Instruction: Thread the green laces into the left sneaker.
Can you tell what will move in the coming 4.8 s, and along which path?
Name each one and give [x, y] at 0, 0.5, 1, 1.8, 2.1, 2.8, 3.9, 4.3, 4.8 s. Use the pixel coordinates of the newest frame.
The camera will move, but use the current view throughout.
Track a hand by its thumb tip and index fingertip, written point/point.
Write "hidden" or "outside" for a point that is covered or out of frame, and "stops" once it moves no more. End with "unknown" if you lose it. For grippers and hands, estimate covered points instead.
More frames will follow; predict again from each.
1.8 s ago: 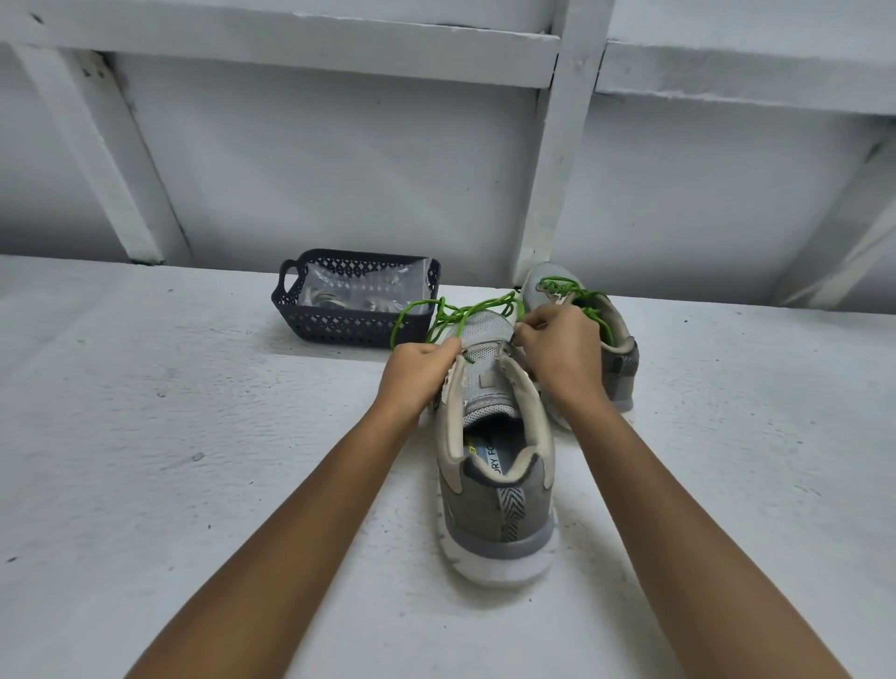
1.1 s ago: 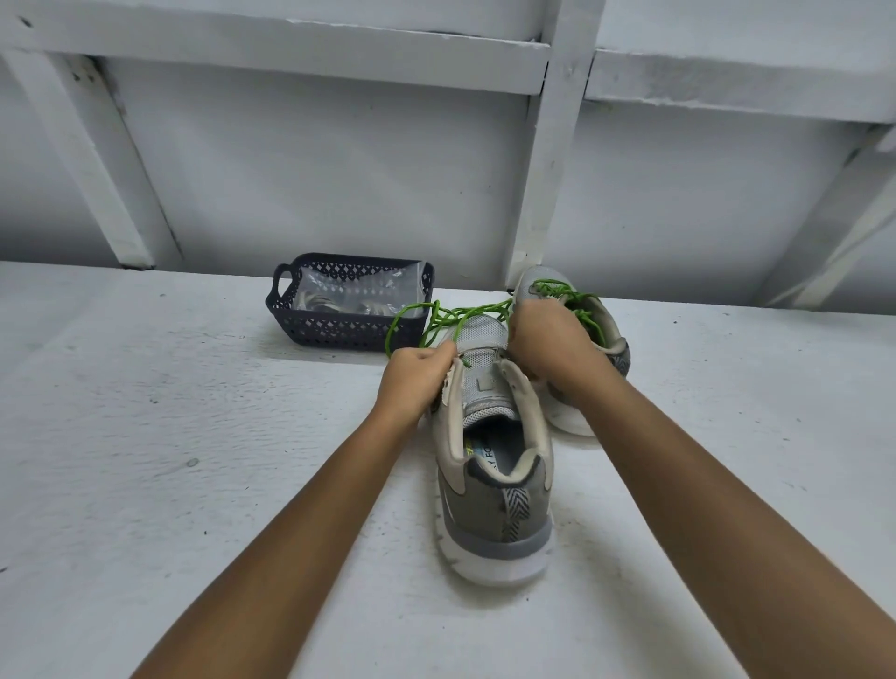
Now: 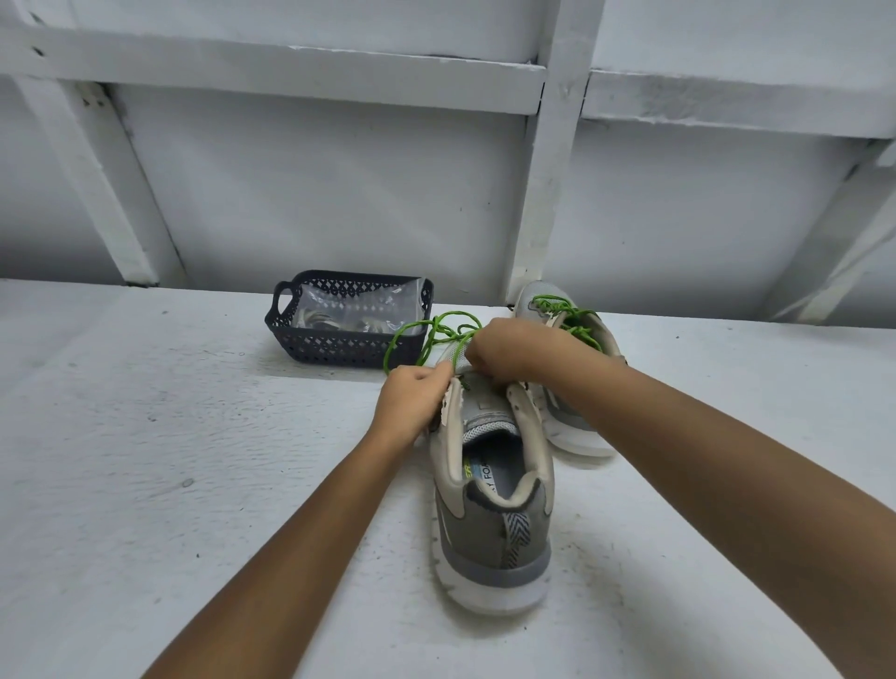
green shoelace: [444, 333] [437, 337] [438, 336] [448, 338] [471, 322] [488, 327] [474, 332] [481, 321] [487, 318]
left hand: [446, 366]/[431, 406] [446, 367]/[431, 404] [444, 368]/[427, 393] [481, 385]/[455, 367] [482, 386]/[451, 369] [478, 274]/[485, 270] [506, 363]/[466, 327] [516, 371]/[456, 338] [482, 322]/[496, 335]
right hand: [493, 366]/[483, 364] [479, 356]/[475, 354] [471, 372]/[476, 380] [480, 316]/[483, 321] [480, 236]/[479, 247] [481, 252]/[477, 255] [491, 294]/[478, 319] [511, 211]/[496, 228] [481, 264]/[457, 269]

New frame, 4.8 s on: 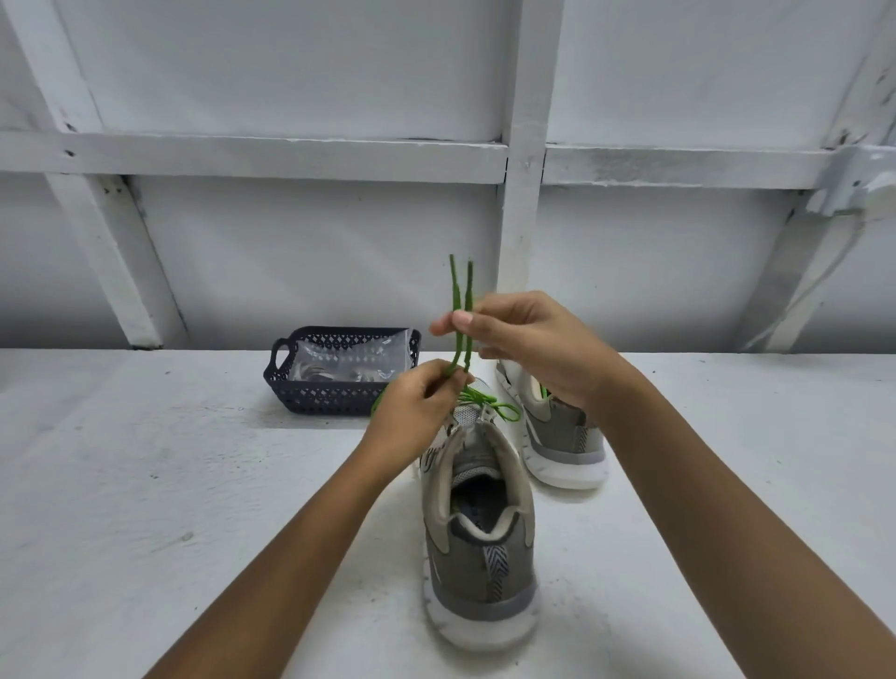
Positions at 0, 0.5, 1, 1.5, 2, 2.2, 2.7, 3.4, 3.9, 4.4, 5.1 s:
green shoelace: [463, 364] [448, 398] [452, 385] [475, 392] [468, 419] [466, 418] [440, 410] [448, 405] [448, 401] [473, 385] [472, 351]
left hand: [461, 368]/[474, 379] [455, 377]/[471, 384] [490, 409]/[452, 399] [461, 406]/[442, 387] [444, 405]/[442, 400] [442, 388]/[442, 387] [414, 325]/[430, 323] [440, 252]/[418, 280] [462, 300]/[449, 276] [466, 394]/[461, 388] [481, 406]/[473, 379]
right hand: [453, 319]/[431, 324] [446, 395]/[454, 409] [438, 311]/[434, 323] [463, 325]/[457, 334] [458, 415]/[449, 417] [458, 417]/[449, 418] [459, 417]/[450, 418] [460, 417]/[451, 418] [459, 420]/[448, 425] [461, 370]/[453, 378] [446, 269]/[435, 282]

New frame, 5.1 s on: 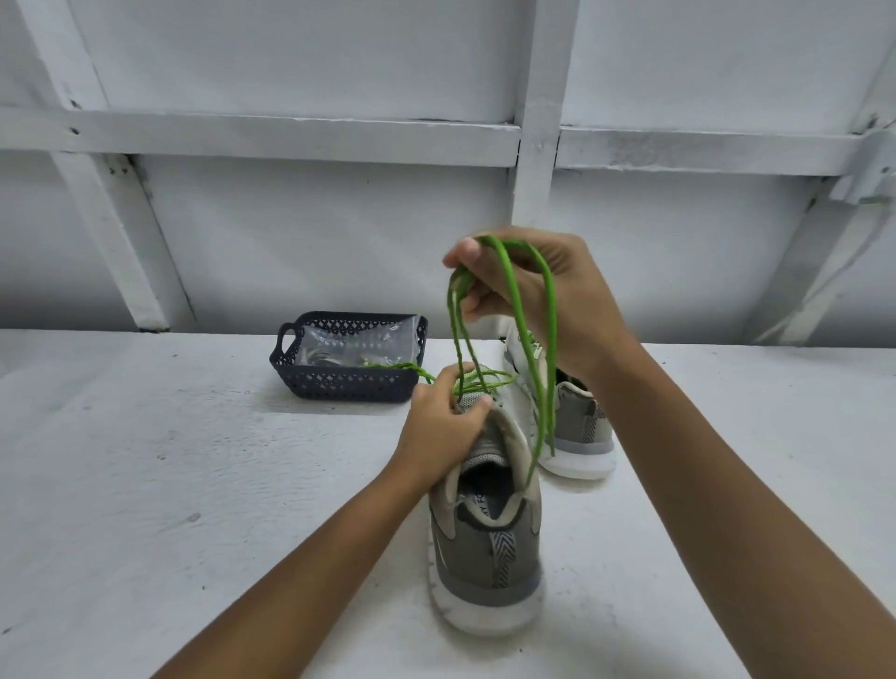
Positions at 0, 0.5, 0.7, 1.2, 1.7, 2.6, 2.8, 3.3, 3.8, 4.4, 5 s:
green shoelace: [483, 336] [435, 443] [438, 445] [451, 415] [423, 457] [446, 471] [446, 470] [435, 491] [446, 490] stops
left hand: [489, 394]/[481, 366] [449, 347]/[461, 380] [466, 369]/[467, 369] [491, 416]/[467, 400] [477, 371]/[486, 385] [504, 421]/[477, 438] [504, 423]/[485, 437] [435, 379]/[443, 377] [450, 353]/[453, 361] [468, 297]/[472, 297] [466, 316]/[466, 338]
right hand: [457, 251]/[446, 264] [465, 408]/[454, 393] [460, 387]/[472, 409] [459, 289]/[448, 298] [455, 358]/[433, 340] [453, 315]/[449, 325] [454, 313]/[444, 323] [466, 393]/[467, 405] [459, 435]/[468, 448] stops

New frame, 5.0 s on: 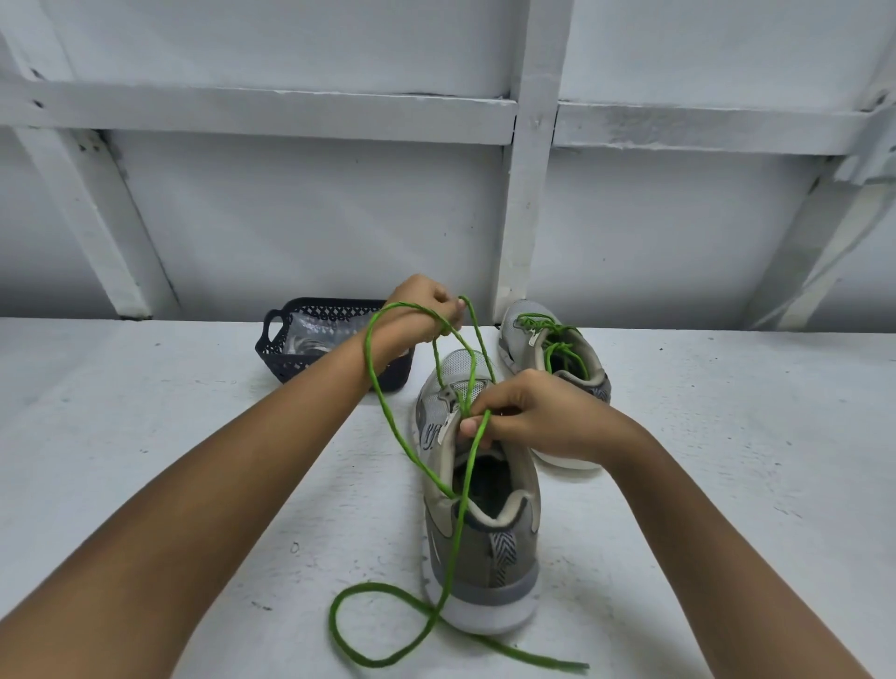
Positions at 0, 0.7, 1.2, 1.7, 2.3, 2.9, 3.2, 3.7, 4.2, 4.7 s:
green shoelace: [442, 483] [437, 509] [443, 543] [440, 559] [441, 562] [451, 508] [452, 504] stops
left hand: [460, 302]/[459, 325] [471, 401]/[468, 400] [467, 410]/[460, 399] [465, 400]/[461, 407] [460, 387]/[463, 392] [443, 376]/[446, 378] [436, 356]/[439, 359] [443, 375]/[440, 381] [439, 368]/[454, 377] [461, 363]/[449, 348]
right hand: [457, 423]/[456, 434] [478, 385]/[472, 402] [465, 446]/[467, 473] [464, 435]/[449, 441] [480, 478]/[432, 445] [504, 360]/[483, 363] [506, 370]/[498, 380] [478, 361]/[484, 363] [491, 350]/[480, 356] [477, 356]/[478, 356]

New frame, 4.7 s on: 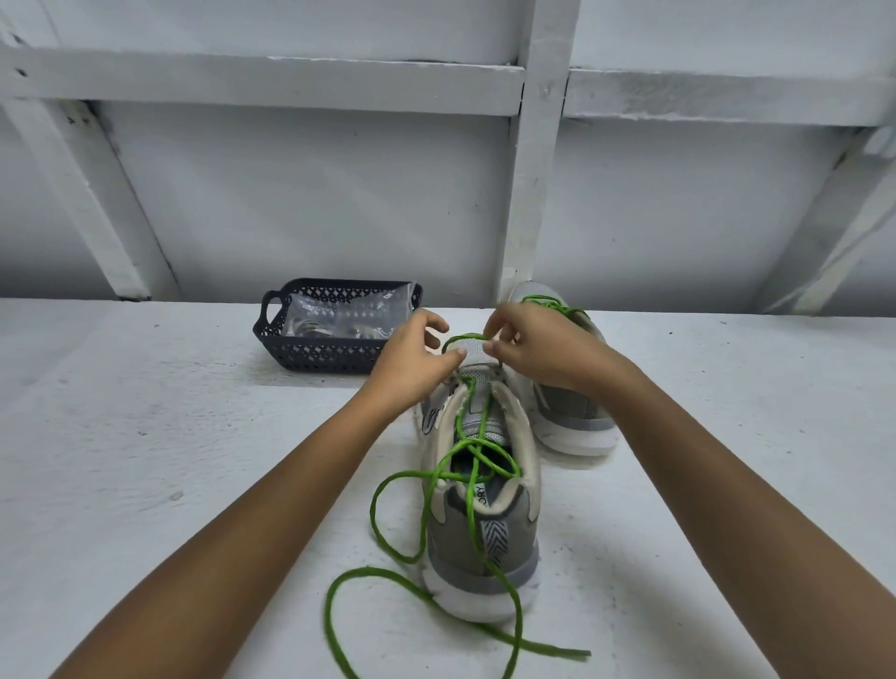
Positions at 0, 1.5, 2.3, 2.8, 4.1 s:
green shoelace: [454, 484] [450, 496] [437, 481] [451, 451] [504, 432]
left hand: [464, 346]/[451, 331] [460, 396]/[463, 402] [440, 267]/[464, 267] [447, 239]/[477, 237] [483, 277]/[493, 287]
right hand: [480, 339]/[481, 339] [492, 416]/[478, 422] [498, 290]/[476, 309] [459, 282]/[443, 307] [491, 304]/[480, 323]

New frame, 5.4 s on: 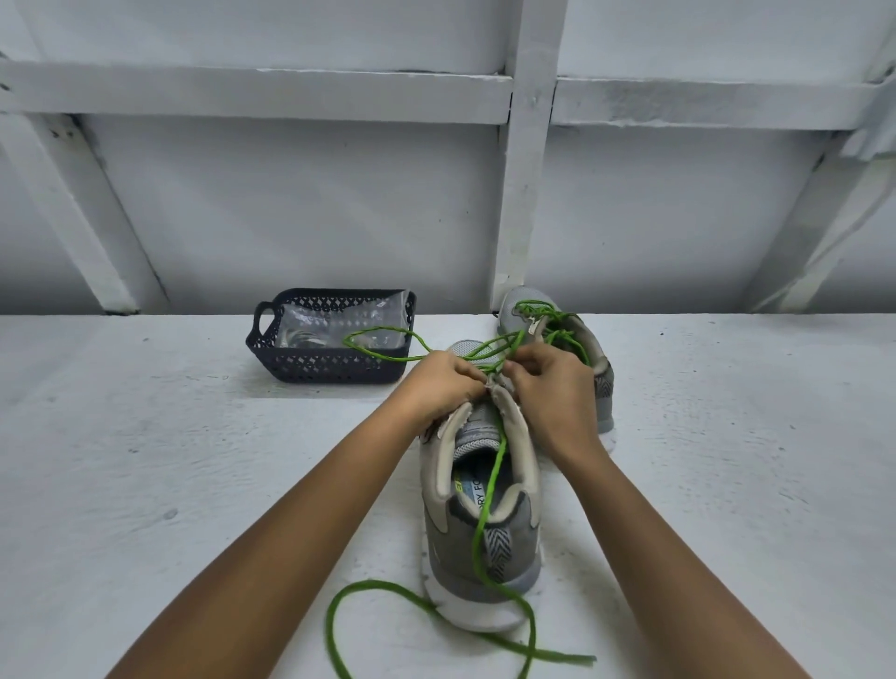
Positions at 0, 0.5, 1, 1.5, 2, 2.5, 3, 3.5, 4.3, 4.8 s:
green shoelace: [498, 455] [500, 455] [498, 457] [498, 460] [499, 462] [500, 465] [486, 498] [490, 502] [487, 522] [489, 522]
left hand: [482, 388]/[493, 385] [484, 390]/[496, 382] [475, 388]/[483, 405] [378, 318]/[385, 323] [415, 338]/[415, 326] [475, 374]/[473, 388] [461, 373]/[456, 387] [472, 382]/[466, 392] [479, 374]/[469, 390] [478, 390]/[473, 400]
right hand: [509, 357]/[509, 352] [514, 367]/[510, 364] [490, 353]/[479, 392] [500, 379]/[489, 390] [500, 380]/[492, 403] [500, 381]/[494, 402] [502, 383]/[499, 413] [501, 384]/[510, 423] stops

